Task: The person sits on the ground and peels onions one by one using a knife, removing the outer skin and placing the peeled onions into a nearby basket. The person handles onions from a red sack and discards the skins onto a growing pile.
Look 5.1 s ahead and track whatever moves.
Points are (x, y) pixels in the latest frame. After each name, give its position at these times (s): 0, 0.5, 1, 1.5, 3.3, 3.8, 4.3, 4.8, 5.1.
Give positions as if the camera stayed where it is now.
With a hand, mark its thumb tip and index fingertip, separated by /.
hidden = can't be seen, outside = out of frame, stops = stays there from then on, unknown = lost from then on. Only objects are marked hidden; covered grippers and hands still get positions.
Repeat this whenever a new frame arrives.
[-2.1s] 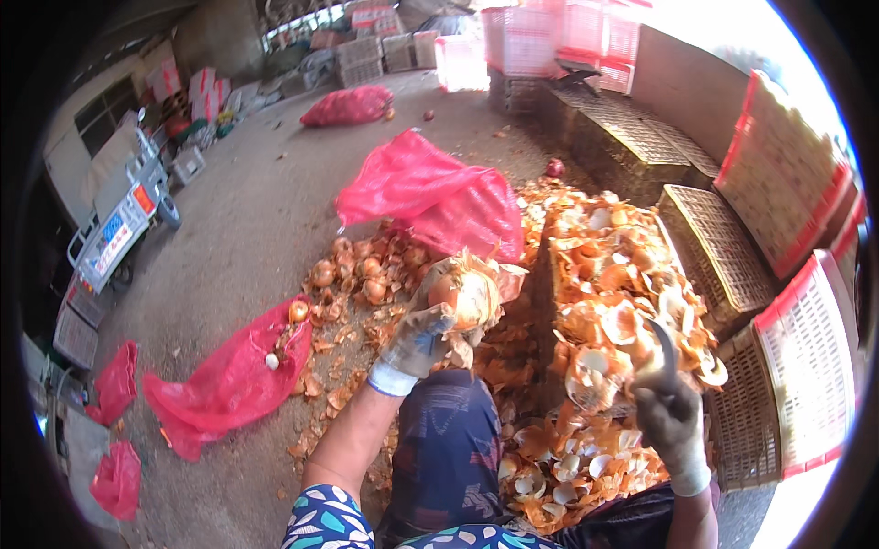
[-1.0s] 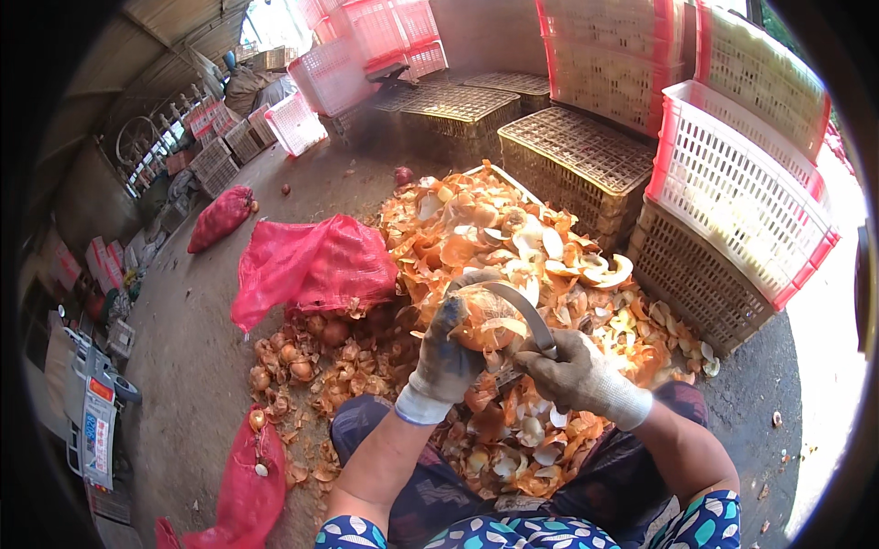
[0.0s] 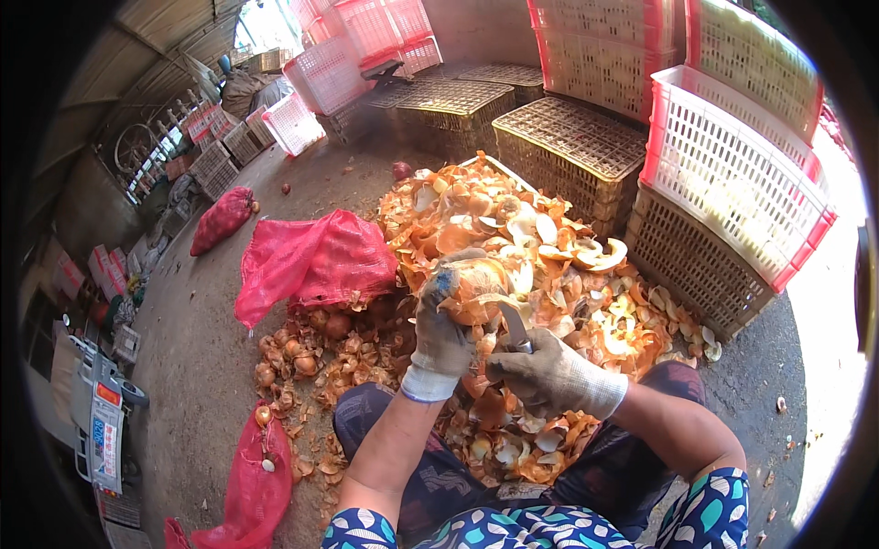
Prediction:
curved knife: (516, 329) (520, 293) (506, 324) (512, 311) (536, 275) (538, 336) (543, 344) (520, 329) (545, 303)
large yellow onion: (472, 291) (458, 289) (455, 285) (448, 274) (483, 280) (505, 308) (513, 313) (538, 332) (537, 326)
left hand: (492, 305)/(473, 261) (439, 288)/(459, 256) (464, 286)/(453, 254) (425, 278)/(428, 245) (486, 295)/(477, 253) (512, 335)/(502, 272) (523, 347)/(511, 288) (545, 366)/(546, 310) (540, 365)/(540, 317)
right hand: (492, 360)/(501, 381) (511, 336)/(528, 352) (487, 355)/(496, 373) (501, 322)/(511, 328) (536, 307)/(535, 302) (565, 334)/(565, 324) (574, 337)/(573, 329) (563, 330)/(576, 319) (566, 322)/(570, 306)

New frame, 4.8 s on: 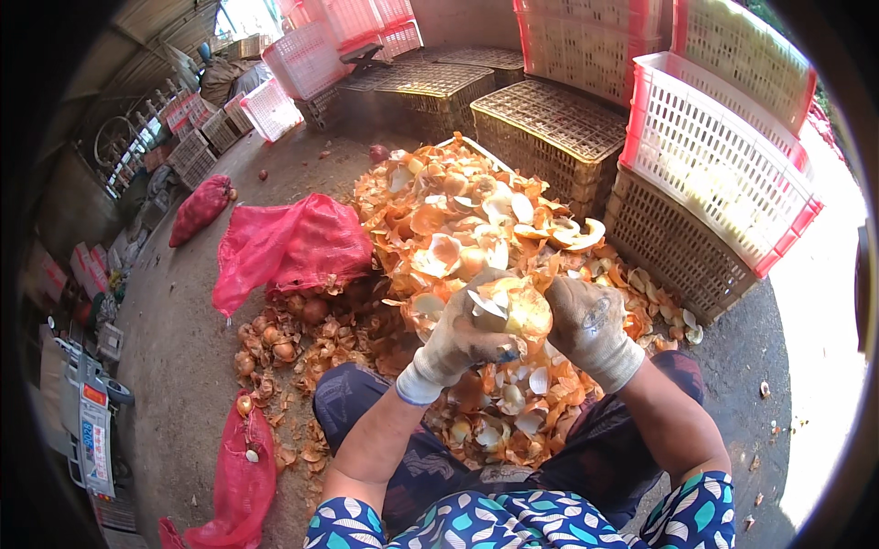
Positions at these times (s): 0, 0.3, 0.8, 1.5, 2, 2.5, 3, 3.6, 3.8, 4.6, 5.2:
curved knife: (494, 307) (520, 281) (563, 233) (514, 288) (574, 234) (536, 295) (532, 288) (520, 309) (504, 314) (545, 254) (541, 281)
large yellow onion: (512, 310) (512, 305) (502, 285) (506, 306) (491, 290) (473, 289) (465, 284) (419, 272) (432, 276) (455, 283) (502, 301)
left hand: (521, 345)/(520, 287) (515, 344)/(515, 295) (501, 311)/(493, 255) (493, 317)/(501, 285) (486, 301)/(491, 255) (483, 306)/(477, 260) (452, 284)/(482, 257) (387, 260)/(435, 240) (412, 265)/(433, 244) (435, 281)/(466, 252) (500, 305)/(498, 251)
right hand: (539, 308)/(552, 297) (542, 301)/(547, 285) (531, 265)/(525, 265) (538, 301)/(541, 284) (541, 266)/(538, 282) (561, 299)/(561, 290) (536, 313)/(542, 309) (521, 332)/(524, 330) (515, 323)/(520, 320) (513, 295)/(518, 294) (541, 298)/(542, 295)

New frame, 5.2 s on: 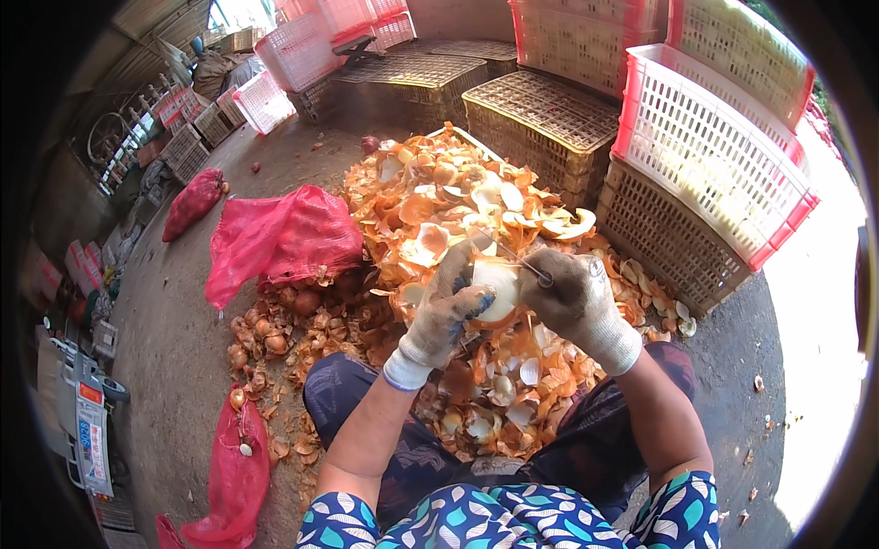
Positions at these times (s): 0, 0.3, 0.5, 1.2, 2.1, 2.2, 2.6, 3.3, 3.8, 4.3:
curved knife: (530, 269) (557, 233) (575, 209) (591, 198) (526, 242) (530, 240) (731, 113) (550, 179) (535, 187) (495, 220)
large yellow onion: (490, 290) (497, 301) (484, 289) (484, 271) (504, 284) (507, 285) (725, 67) hidden hidden hidden
left hand: (488, 294)/(487, 239) (480, 315)/(487, 235) (474, 308)/(483, 234) (483, 289)/(476, 253) (456, 266)/(483, 260) (456, 266)/(478, 259) (330, 277)/(357, 269) (309, 318)/(307, 309) (322, 316)/(311, 299) (302, 306)/(315, 297)
right hand: (530, 287)/(532, 284) (566, 265)/(571, 269) (544, 247)/(544, 258) (572, 233)/(592, 246) (513, 266)/(510, 284) (526, 258)/(517, 287) (705, 115)/(672, 115) (547, 200)/(542, 217) (531, 211)/(536, 228) (488, 265)/(493, 268)

